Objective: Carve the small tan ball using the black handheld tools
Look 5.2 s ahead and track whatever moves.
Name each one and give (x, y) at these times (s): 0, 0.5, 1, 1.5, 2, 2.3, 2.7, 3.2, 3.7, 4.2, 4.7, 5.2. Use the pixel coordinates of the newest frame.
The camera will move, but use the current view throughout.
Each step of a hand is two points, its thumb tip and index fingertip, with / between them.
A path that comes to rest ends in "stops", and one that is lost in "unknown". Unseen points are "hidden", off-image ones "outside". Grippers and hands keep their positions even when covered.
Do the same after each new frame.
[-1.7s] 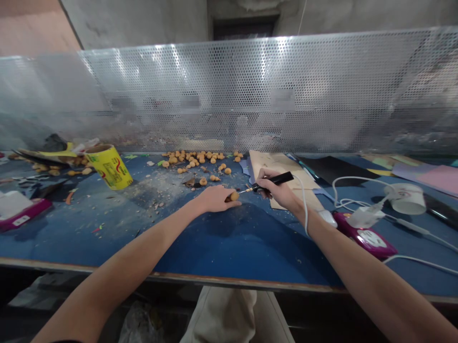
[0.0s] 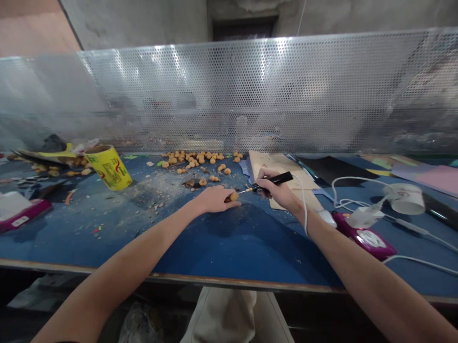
black corded carving pen: (270, 183) (269, 184) (270, 183) (270, 183) (270, 183) (270, 183) (270, 183) (270, 183) (285, 168) (274, 170) (269, 172) (266, 173)
right hand: (255, 181)/(263, 187) (253, 182)/(260, 188) (254, 181)/(262, 187) (254, 181)/(262, 187) (255, 180)/(263, 186) (255, 181)/(262, 186) (255, 181)/(262, 186) (254, 181)/(262, 187) (273, 168)/(272, 158) (265, 175)/(261, 164) (262, 177)/(253, 175) (261, 178)/(252, 178)

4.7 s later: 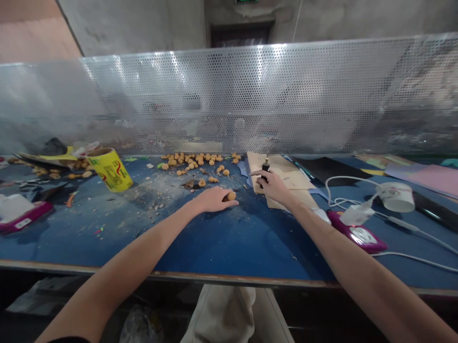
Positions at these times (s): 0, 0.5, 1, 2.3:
right hand: (259, 178)/(251, 176) (258, 179)/(250, 179) (258, 178)/(252, 176) (257, 178)/(259, 180)

